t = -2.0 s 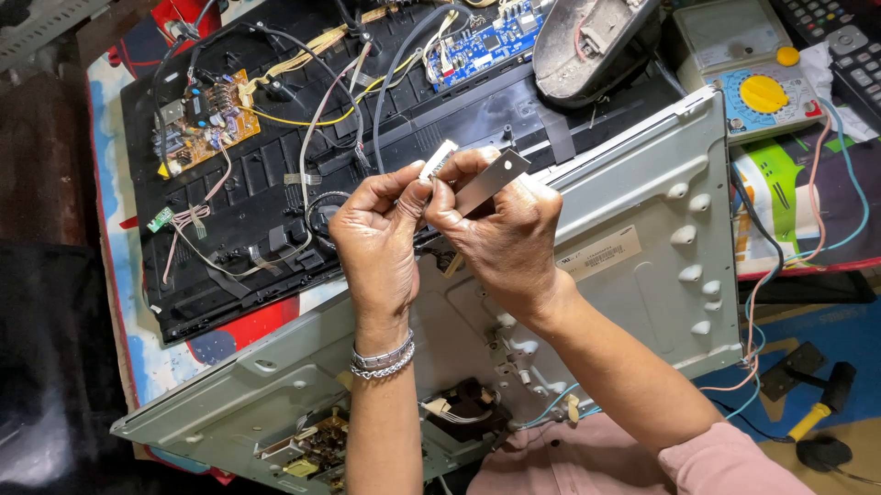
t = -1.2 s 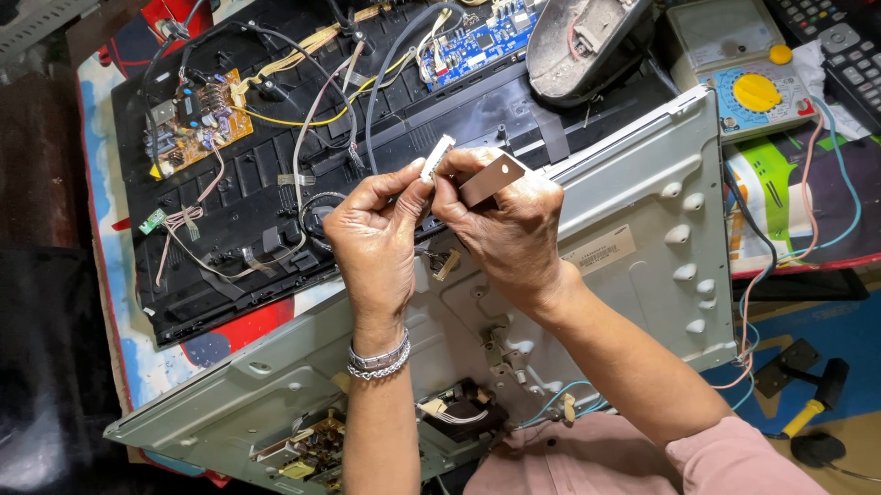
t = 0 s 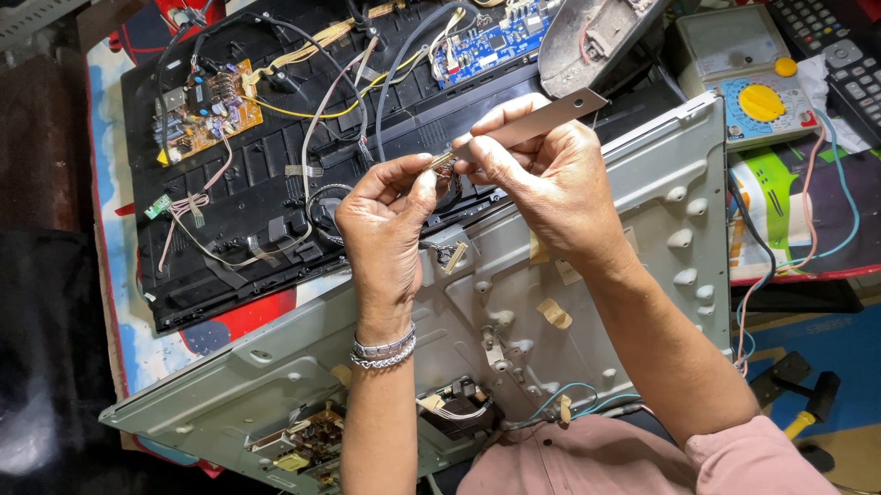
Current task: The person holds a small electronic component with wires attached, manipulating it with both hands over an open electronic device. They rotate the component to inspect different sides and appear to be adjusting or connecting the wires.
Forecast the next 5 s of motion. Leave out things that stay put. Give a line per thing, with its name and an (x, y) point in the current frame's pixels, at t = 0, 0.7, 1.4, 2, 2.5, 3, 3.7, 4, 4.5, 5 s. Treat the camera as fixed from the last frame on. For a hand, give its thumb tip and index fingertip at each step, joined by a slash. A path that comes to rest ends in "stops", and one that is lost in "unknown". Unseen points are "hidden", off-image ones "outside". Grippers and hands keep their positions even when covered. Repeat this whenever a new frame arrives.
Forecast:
metal utility knife blade: (534, 124) (532, 121) (529, 125) (535, 121) (531, 122) (544, 117) (497, 198) (548, 147) (524, 144) (557, 141)
left hand: (436, 176)/(426, 162) (439, 180)/(430, 164) (438, 179)/(429, 163) (441, 182)/(429, 161) (437, 182)/(428, 164) (425, 176)/(423, 153) (434, 180)/(429, 159) (424, 178)/(422, 159) (455, 190)/(429, 151) (429, 180)/(418, 150)
right hand: (474, 144)/(467, 141) (475, 145)/(479, 133) (472, 148)/(472, 144) (476, 148)/(478, 138) (471, 149)/(473, 139) (484, 131)/(482, 119) (440, 175)/(451, 173) (477, 145)/(474, 129) (462, 150)/(471, 166) (500, 144)/(509, 151)

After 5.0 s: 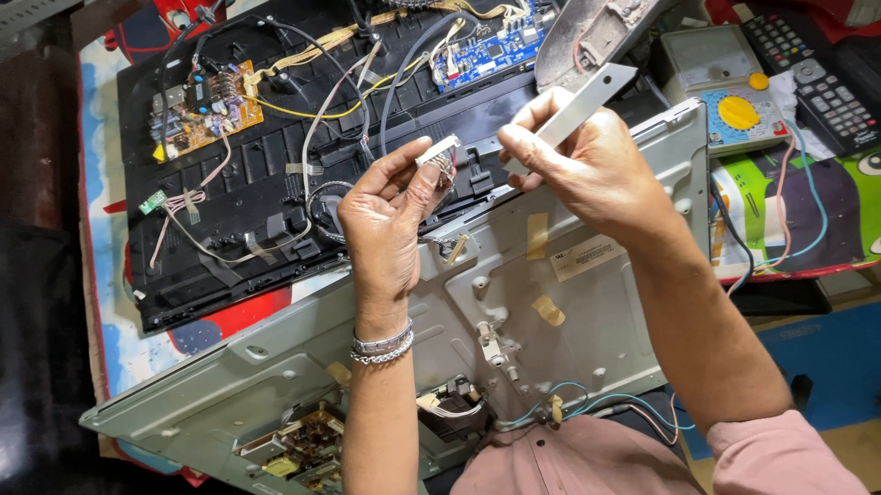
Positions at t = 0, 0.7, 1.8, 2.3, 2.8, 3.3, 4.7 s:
white multi-pin connector with wires: (438, 151) (421, 144) (423, 147) (428, 151) (430, 148) (429, 146) (412, 161)
metal utility knife blade: (573, 115) (446, 117) (436, 126) stops
left hand: (435, 171)/(425, 144) (409, 169)/(406, 138) (411, 166)/(409, 142) (419, 171)/(415, 143) (460, 184)/(408, 132) (444, 175)/(409, 132) (413, 172)/(409, 153)
right hand: (505, 136)/(513, 144) (475, 132)/(472, 111) (441, 166)/(444, 159) (444, 161)/(449, 132) (444, 158)/(449, 133) (443, 153)/(448, 132) (430, 177)/(435, 167)

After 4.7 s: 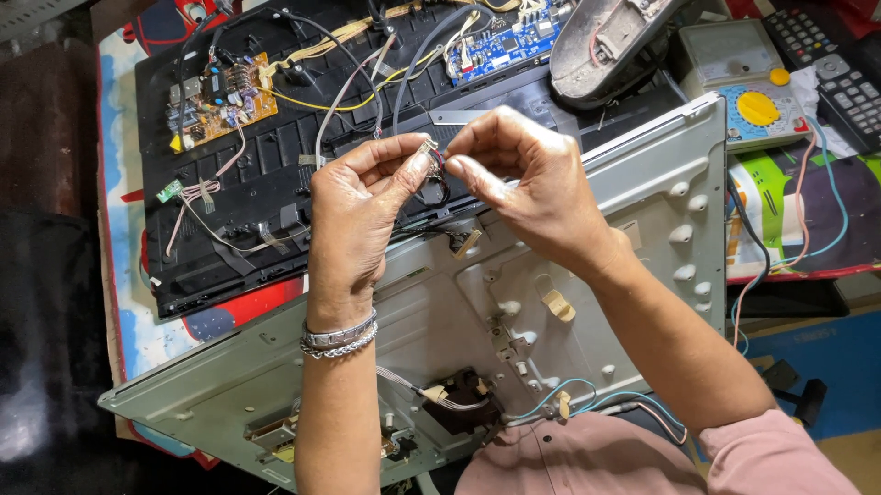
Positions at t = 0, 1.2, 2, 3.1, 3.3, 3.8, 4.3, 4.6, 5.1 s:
white multi-pin connector with wires: (429, 150) (422, 165) (428, 150) (458, 136) (461, 138) (456, 136) (462, 138) (457, 138) (466, 139)
left hand: (430, 161)/(427, 143) (423, 168)/(419, 156) (418, 160)/(424, 145) (444, 142)/(442, 125) (445, 142)/(445, 125) (441, 141)/(439, 122) (443, 142)/(446, 133) (461, 162)/(442, 127) (453, 148)/(460, 132)
right hand: (448, 167)/(453, 156) (430, 178)/(434, 179) (453, 164)/(454, 160) (481, 155)/(486, 144) (469, 160)/(475, 151) (472, 161)/(477, 150) (466, 163)/(474, 151) (471, 159)/(479, 148) (476, 156)/(482, 150)

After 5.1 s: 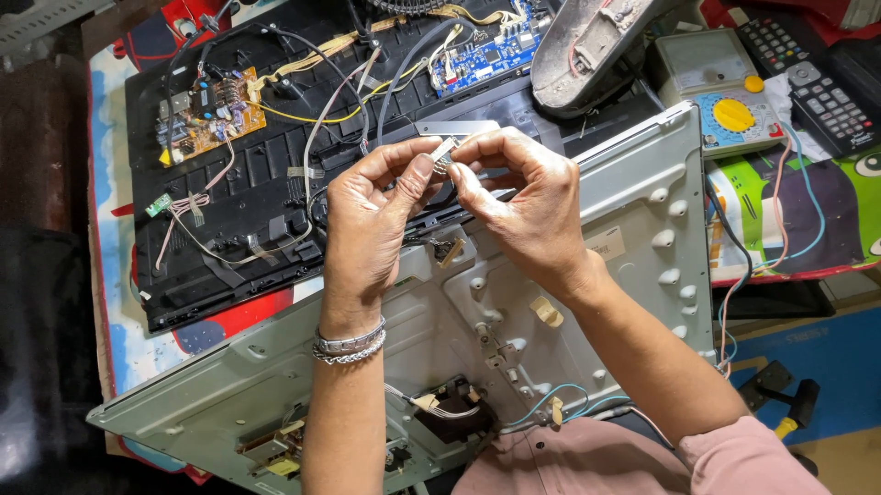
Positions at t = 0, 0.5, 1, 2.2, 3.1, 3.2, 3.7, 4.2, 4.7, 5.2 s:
left hand: (430, 161)/(436, 145) (425, 156)/(426, 143) (421, 160)/(425, 147) (425, 160)/(424, 143) (420, 158)/(419, 145) (419, 158)/(419, 146) (420, 165)/(413, 149) (431, 166)/(424, 151) stops

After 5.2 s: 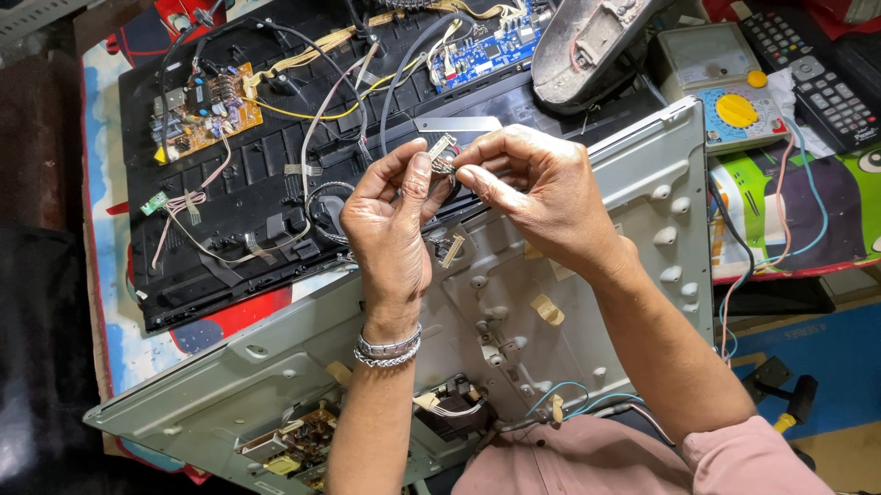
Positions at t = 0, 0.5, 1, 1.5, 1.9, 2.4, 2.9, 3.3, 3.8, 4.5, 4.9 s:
left hand: (422, 162)/(420, 149) (421, 162)/(419, 148) (450, 175)/(433, 147) (442, 176)/(430, 151) (447, 178)/(429, 151) (452, 175)/(429, 145) (458, 178)/(436, 148) (447, 170)/(432, 147) (448, 173)/(443, 161) (444, 169)/(445, 169) (440, 163)/(438, 140)
right hand: (459, 174)/(457, 168) (452, 177)/(457, 168) (466, 170)/(465, 167) (461, 173)/(460, 168) (456, 181)/(458, 173) (463, 171)/(459, 163) (462, 176)/(461, 170) (457, 174)/(461, 174) (456, 171)/(464, 170) (457, 173)/(460, 169) (470, 162)/(474, 158)

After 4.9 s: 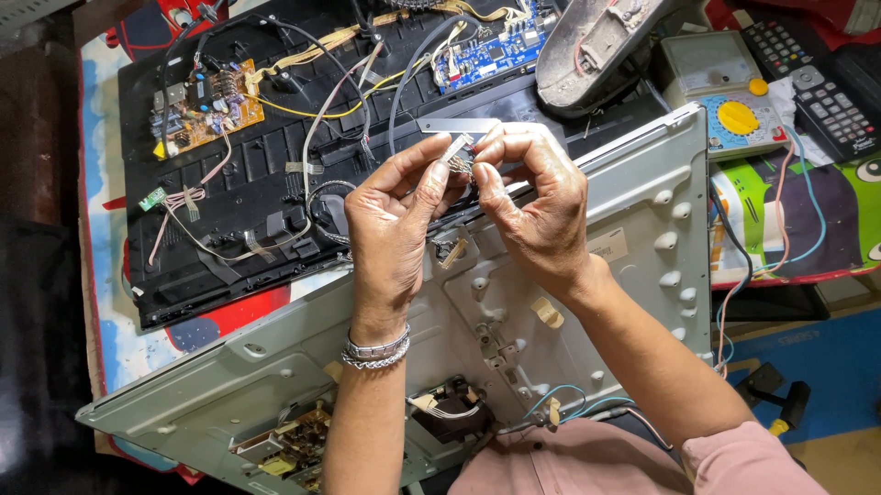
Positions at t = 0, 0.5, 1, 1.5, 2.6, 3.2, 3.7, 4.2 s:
left hand: (445, 163)/(444, 140) (445, 160)/(444, 146) (447, 165)/(444, 148) (458, 173)/(455, 156) (446, 168)/(443, 154) stops
right hand: (477, 162)/(480, 158) (463, 163)/(471, 160) (475, 152)/(480, 129) (479, 166)/(471, 132) (468, 165)/(471, 166) (476, 158)/(473, 161) (470, 162)/(475, 165) (477, 168)/(482, 168)

